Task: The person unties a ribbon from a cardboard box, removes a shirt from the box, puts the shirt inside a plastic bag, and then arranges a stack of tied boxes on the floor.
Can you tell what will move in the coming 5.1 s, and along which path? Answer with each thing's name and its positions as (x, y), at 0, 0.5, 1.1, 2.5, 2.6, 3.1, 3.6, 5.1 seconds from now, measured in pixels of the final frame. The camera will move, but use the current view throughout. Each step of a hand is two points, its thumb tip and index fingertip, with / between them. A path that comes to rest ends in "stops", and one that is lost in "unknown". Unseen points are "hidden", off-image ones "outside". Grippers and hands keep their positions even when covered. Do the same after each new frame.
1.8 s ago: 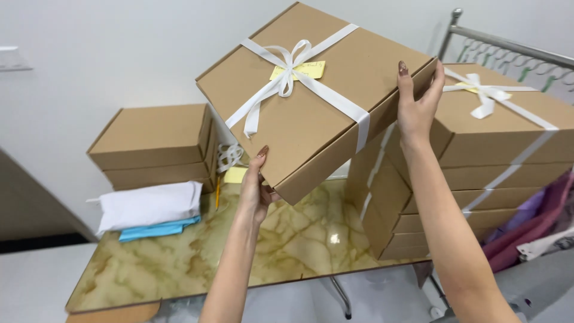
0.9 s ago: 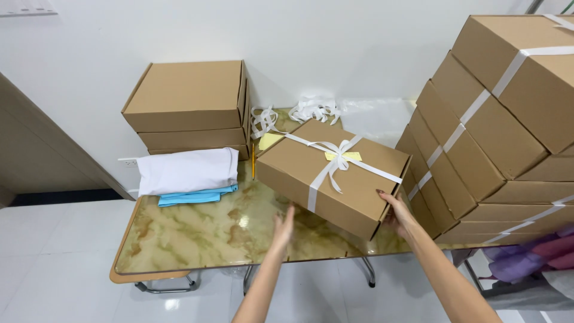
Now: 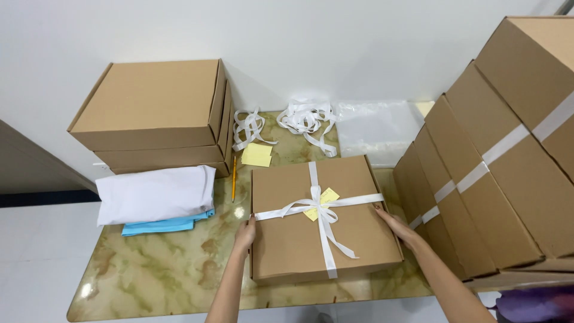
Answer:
yellow handwritten note: (321, 204) (321, 207) (322, 213) (296, 160) (294, 157) (298, 156) (295, 168) (296, 173)
left hand: (256, 213)/(249, 221) (279, 198)/(269, 187) (289, 193)/(287, 182) (285, 162)/(285, 157) (283, 164)/(283, 159) (285, 165)/(288, 153) (289, 166)/(291, 156) (292, 176)/(294, 171)
right hand: (370, 204)/(377, 210) (338, 194)/(338, 186) (331, 198)/(334, 195) (313, 157)/(315, 147) (311, 156)/(310, 147) (317, 161)/(314, 154) (315, 167)/(311, 154) (299, 172)/(297, 161)

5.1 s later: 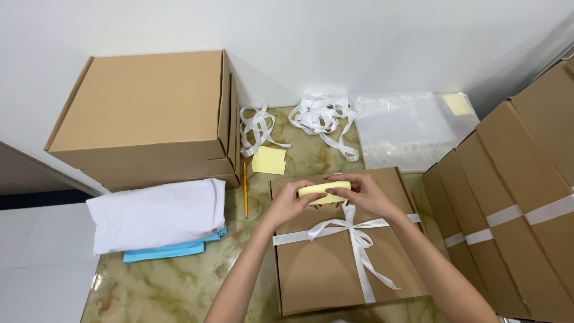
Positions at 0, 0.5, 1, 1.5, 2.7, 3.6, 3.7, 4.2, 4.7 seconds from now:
yellow handwritten note: (324, 192) (323, 195) (323, 194) (324, 195) (313, 202) (304, 201) (304, 201) (290, 190) (285, 170)
left hand: (319, 195)/(320, 188) (319, 188)/(321, 187) (316, 183)/(323, 186) (317, 183)/(323, 187) (307, 196)/(315, 196) (296, 195)/(303, 196) (295, 194)/(300, 194) (276, 183)/(277, 185) (252, 182)/(257, 180)
right hand: (329, 193)/(324, 177) (327, 188)/(326, 181) (327, 186)/(325, 179) (329, 183)/(326, 181) (320, 190)/(323, 190) (311, 192)/(310, 189) (310, 191)/(310, 191) (302, 188)/(305, 188) (298, 167)/(301, 166)

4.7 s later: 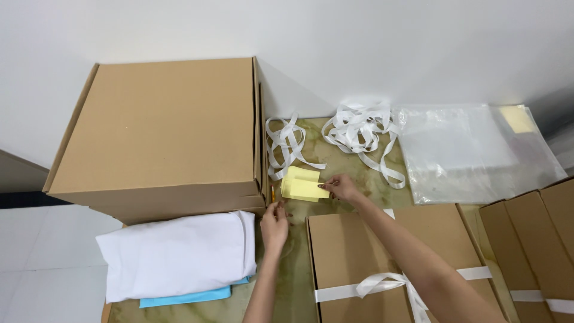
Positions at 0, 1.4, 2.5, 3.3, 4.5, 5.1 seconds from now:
white ribbon: (405, 280) (404, 279) (426, 294) (462, 286) (473, 271) (461, 284)
yellow handwritten note: (309, 189) (322, 211) stops
left hand: (276, 207)/(280, 204) (357, 254)/(360, 240) (354, 255)/(358, 243) (354, 256)/(357, 243) (300, 271)/(288, 265) (335, 309)/(314, 288)
right hand: (323, 185)/(325, 182) (412, 308)/(414, 306) (423, 280)/(432, 274) (476, 263)/(464, 264) (467, 188)/(470, 184) (354, 285)/(347, 268)

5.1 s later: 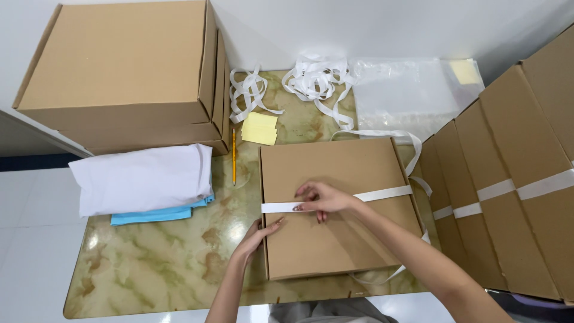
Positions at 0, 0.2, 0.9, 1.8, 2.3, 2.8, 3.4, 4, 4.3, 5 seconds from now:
brown cardboard box: (339, 206) (339, 206) (310, 184) (299, 186) (297, 196) (324, 196) (333, 197) stops
white ribbon: (381, 193) (378, 196) (405, 179) (393, 180) (384, 183) (456, 80) (342, 173) (333, 152) (318, 153) (318, 169)
left hand: (280, 224)/(269, 215) (283, 223)/(266, 214) (243, 212)/(237, 193) (238, 210)/(228, 192) (231, 222)/(221, 204) (261, 207)/(242, 194) (267, 197)/(250, 191) (329, 165)/(328, 164) (304, 124)/(309, 117) (321, 130)/(319, 127)
right hand: (300, 207)/(297, 196) (290, 208)/(290, 210) (409, 132)/(404, 147) (404, 178)/(407, 174) (375, 177)/(379, 172) (481, 72)/(474, 64) (340, 151)/(344, 156) (339, 124)/(336, 128) (330, 154)/(325, 151) (358, 173)/(359, 173)

